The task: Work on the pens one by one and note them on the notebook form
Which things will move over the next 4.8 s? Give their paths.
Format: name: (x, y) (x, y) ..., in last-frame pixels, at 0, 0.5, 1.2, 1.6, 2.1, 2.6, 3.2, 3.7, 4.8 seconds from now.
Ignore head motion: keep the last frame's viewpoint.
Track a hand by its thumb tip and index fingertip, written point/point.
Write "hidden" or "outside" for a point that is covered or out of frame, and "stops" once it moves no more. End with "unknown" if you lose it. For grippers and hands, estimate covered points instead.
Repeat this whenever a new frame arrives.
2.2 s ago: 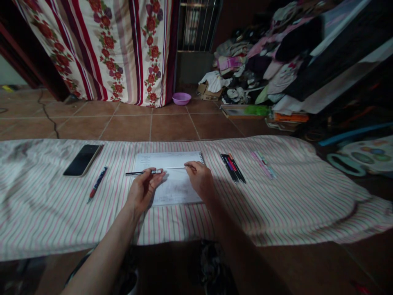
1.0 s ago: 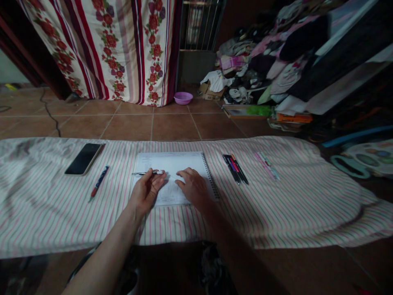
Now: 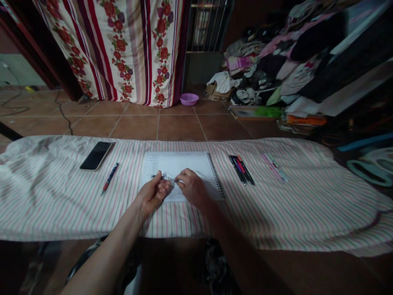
black and white pen barrel: (160, 177) (159, 180) (163, 180) (163, 185) (156, 188) (155, 188) (152, 188) (150, 186) (154, 183)
left hand: (160, 173)/(164, 179) (161, 176)/(164, 183) (162, 176)/(168, 191) (162, 191)/(164, 180) (158, 189)/(162, 182) (156, 189)/(161, 181) (155, 188)/(158, 180) (154, 186)/(157, 179) (159, 182)/(161, 177)
right hand: (178, 181)/(175, 182) (176, 184)/(173, 183) (170, 182)/(168, 181) (166, 187)/(163, 183) (171, 182)/(167, 177) (178, 182)/(177, 180) (179, 182)/(177, 180) (179, 182)/(177, 180) (180, 181)/(171, 179)

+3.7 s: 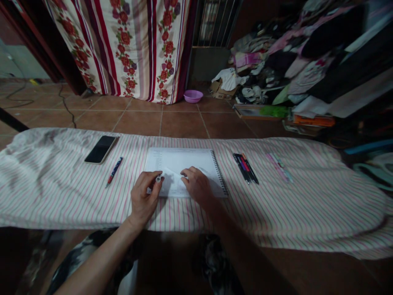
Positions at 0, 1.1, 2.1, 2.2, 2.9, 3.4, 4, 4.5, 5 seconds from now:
black and white pen barrel: (156, 181) (159, 178) (165, 177) (165, 176) (173, 180) (175, 180) (175, 179) stops
thin pen ink refill: (174, 172) (180, 170) (192, 164) (192, 167) (231, 167) (230, 169) (216, 170) (205, 170) (200, 172)
left hand: (159, 180)/(162, 174) (164, 177)/(166, 172) (170, 177)/(172, 173) (170, 176)/(171, 172) (177, 178)/(177, 172) (178, 179)/(178, 173) stops
right hand: (183, 178)/(181, 176) (185, 178)/(176, 175) (189, 163)/(187, 160) (195, 160)/(192, 160) (222, 160)/(215, 162) (216, 161)/(208, 164) (208, 163)/(202, 164) (196, 168)/(190, 168) (193, 169)/(186, 168)

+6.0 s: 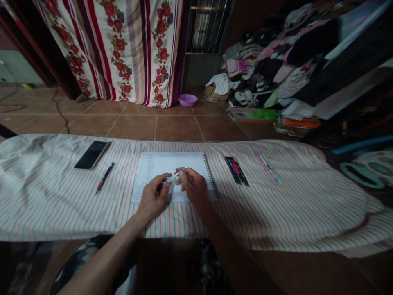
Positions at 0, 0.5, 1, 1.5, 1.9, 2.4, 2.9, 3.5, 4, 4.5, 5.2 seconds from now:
small clear pen tip piece: hidden hidden hidden (195, 173) (195, 173) (195, 172) (196, 172) (195, 169) (198, 164) (194, 162) (186, 167)
left hand: (169, 184)/(171, 177) (169, 183)/(170, 180) (165, 182)/(165, 181) stops
right hand: (180, 171)/(175, 172) (177, 174)/(172, 175) (183, 173)/(180, 172) (203, 172)/(200, 171) (200, 170)/(197, 170) (193, 172)/(193, 171) (194, 171)/(192, 172) (192, 169)/(190, 170) (198, 164)/(197, 164) (196, 162)/(193, 161) (186, 170)/(181, 165)

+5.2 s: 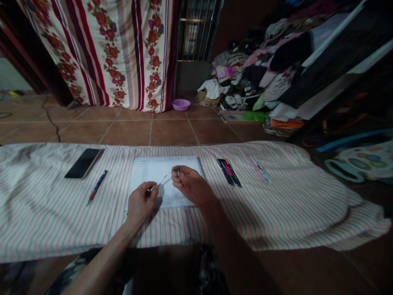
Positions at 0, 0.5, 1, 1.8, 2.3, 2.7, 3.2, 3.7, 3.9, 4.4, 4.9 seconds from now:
small clear pen tip piece: (178, 172) (176, 168) (175, 169) (177, 167) (172, 169) (167, 171) (174, 167) (172, 169) (171, 170) stops
right hand: (178, 175)/(174, 170) (178, 169)/(175, 165) (177, 166)/(175, 166) (178, 167)/(177, 164) (173, 170)/(171, 166) (169, 174)/(165, 171) (175, 167)/(175, 165) (174, 168)/(173, 166) (173, 169)/(172, 166) stops

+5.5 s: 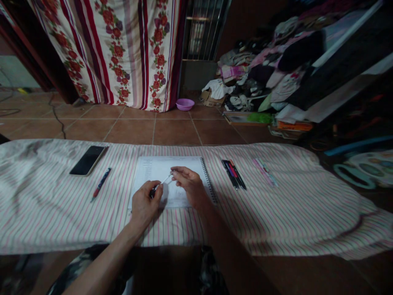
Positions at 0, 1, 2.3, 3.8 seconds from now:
right hand: (172, 173)/(171, 169) (170, 174)/(169, 171) (179, 167)/(178, 166) (179, 171)/(177, 169)

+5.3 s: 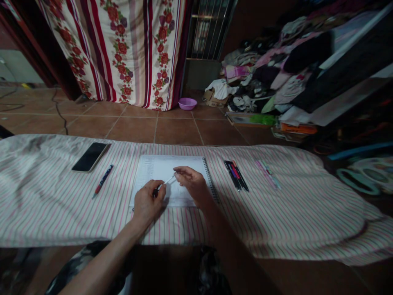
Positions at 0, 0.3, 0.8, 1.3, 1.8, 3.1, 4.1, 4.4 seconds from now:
small clear pen tip piece: (176, 173) (175, 173) (174, 173) (174, 173) (173, 173) (183, 168) (193, 178) hidden
right hand: (176, 176)/(174, 171) (175, 176)/(173, 170) (174, 176)/(172, 171) (175, 174)/(173, 172) (174, 175)/(172, 172) (184, 169)/(183, 166) (194, 180)/(191, 177) (191, 170)/(188, 168)

